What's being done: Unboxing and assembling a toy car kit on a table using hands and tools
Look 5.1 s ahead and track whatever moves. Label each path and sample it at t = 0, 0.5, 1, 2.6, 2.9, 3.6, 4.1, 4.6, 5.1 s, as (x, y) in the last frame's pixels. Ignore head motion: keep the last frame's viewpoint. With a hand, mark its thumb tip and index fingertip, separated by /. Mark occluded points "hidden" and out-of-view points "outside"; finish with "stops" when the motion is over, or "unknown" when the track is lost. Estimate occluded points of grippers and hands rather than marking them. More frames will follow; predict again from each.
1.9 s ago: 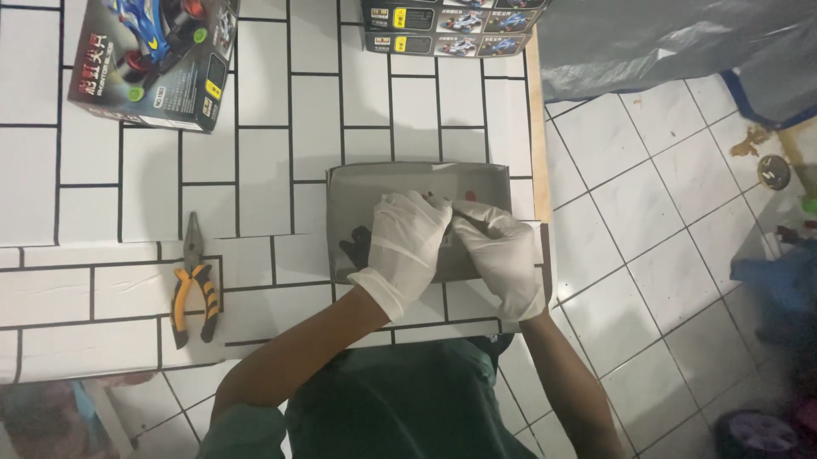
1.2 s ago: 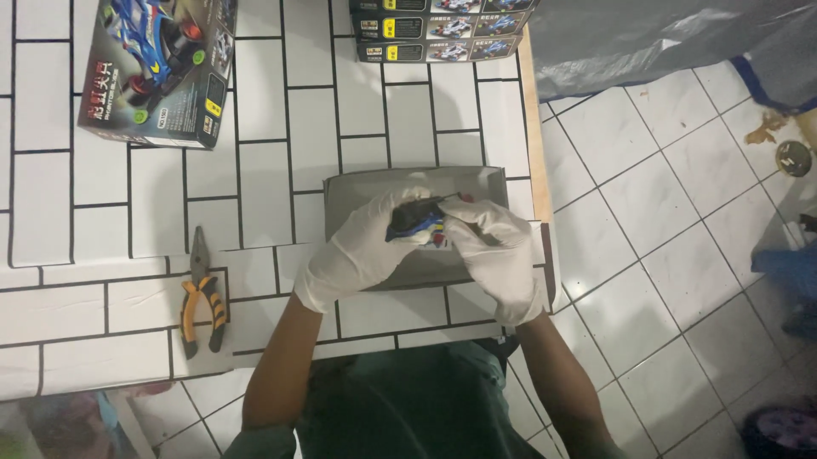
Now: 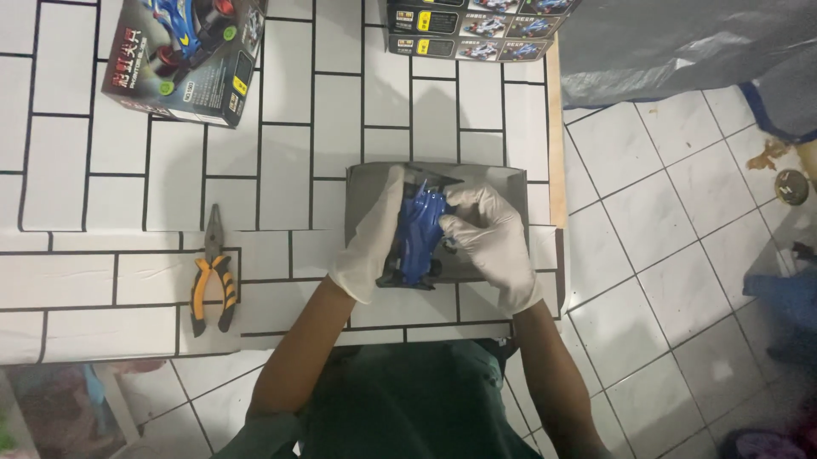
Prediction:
black toy car chassis: (411, 232) (410, 233) (395, 225) (403, 224) (410, 220) (408, 205) (413, 201) (426, 201) (405, 208)
blue toy car body shell: (420, 232) (440, 240) (479, 207) (464, 202) stops
left hand: (398, 153)/(397, 183) (395, 157)/(395, 173) (383, 152)/(375, 160) (387, 177)/(400, 179) (372, 179)/(366, 181) (416, 192)/(412, 174) (429, 162)/(418, 164) (436, 164)/(425, 171) (361, 156)/(383, 150)
right hand: (435, 208)/(445, 186) (462, 215)/(477, 207) (499, 205)/(520, 172) (449, 240)/(447, 227) (432, 253)/(430, 241) (407, 258)/(399, 234) (410, 258)/(411, 248) (409, 253)/(409, 244) (435, 233)/(434, 225)

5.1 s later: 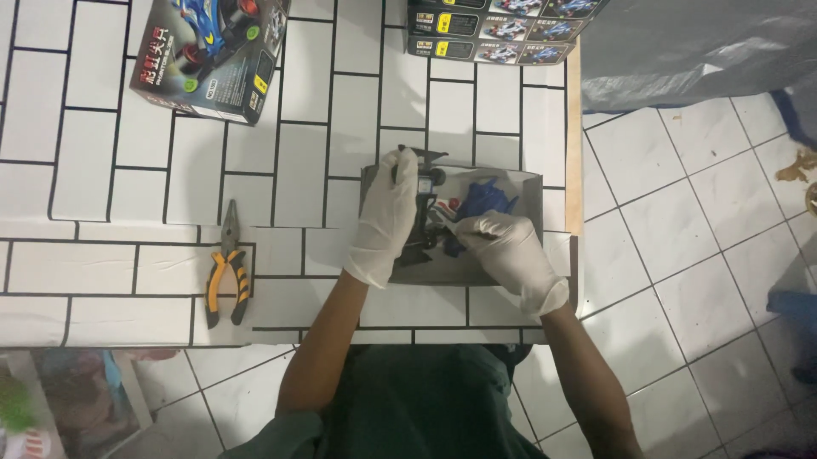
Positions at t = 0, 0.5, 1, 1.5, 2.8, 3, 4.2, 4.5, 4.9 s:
black toy car chassis: (420, 210) (421, 212) (422, 216) (418, 208) (429, 217) (399, 213) (426, 227) (417, 227) (417, 227)
left hand: (378, 156)/(400, 151) (400, 166)/(402, 167) (402, 171)/(405, 171) (405, 163)/(404, 155) (414, 237)/(413, 211) (388, 238)/(387, 221) (342, 201)/(367, 198) (443, 219)/(456, 223) (473, 217)/(484, 216)
right hand: (449, 237)/(448, 228) (417, 265)/(415, 249) (434, 282)/(435, 270) (432, 241)/(430, 235) (448, 248)/(451, 229) (493, 234)/(497, 215) (432, 262)/(424, 243) (465, 236)/(471, 223) (490, 234)/(500, 215)

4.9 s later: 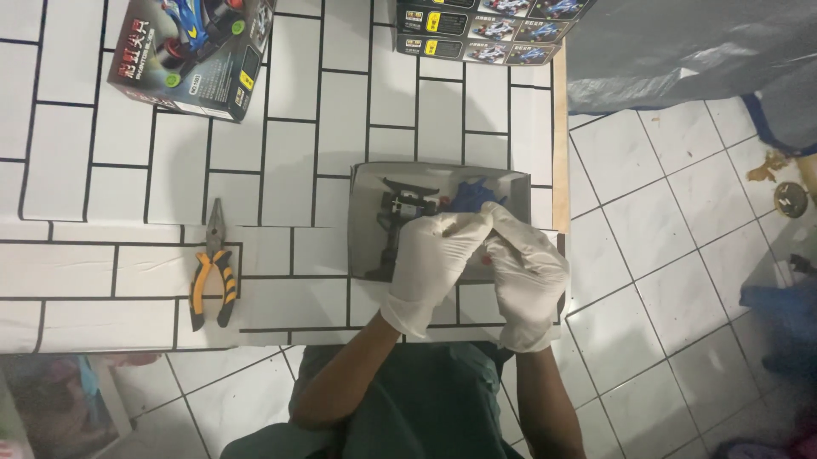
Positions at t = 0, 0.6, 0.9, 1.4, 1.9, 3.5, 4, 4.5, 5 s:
left hand: (463, 215)/(473, 213) (503, 230)/(493, 244) (510, 218)/(501, 231) (489, 215)/(490, 200) (456, 255)/(453, 225) (424, 372)/(449, 347) (421, 315)/(416, 269) (470, 246)/(457, 246) (463, 259)/(453, 258)
right hand: (479, 231)/(490, 212) (503, 239)/(501, 238) (498, 233)/(499, 231) (509, 248)/(494, 230) (447, 270)/(447, 288) (460, 376)/(457, 374) (500, 272)/(485, 267) (452, 278)/(451, 254) (459, 292)/(458, 275)

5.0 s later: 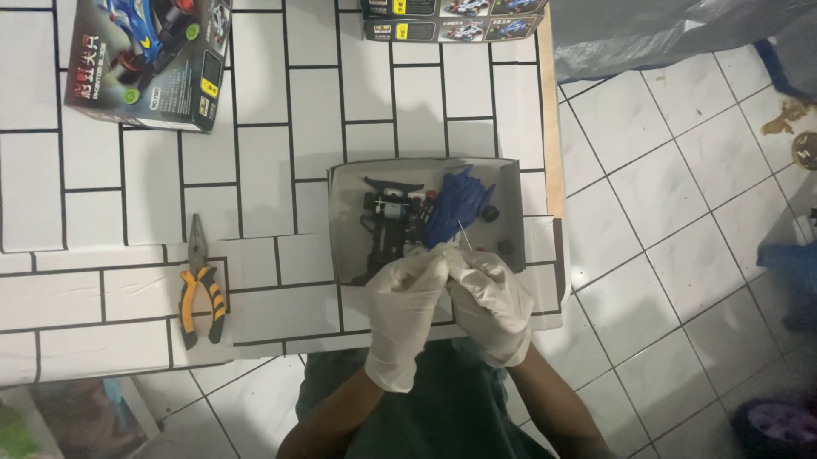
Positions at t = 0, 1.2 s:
left hand: (451, 254)/(441, 252) (381, 221)/(361, 193)
right hand: (456, 283)/(453, 265) (422, 219)/(416, 187)

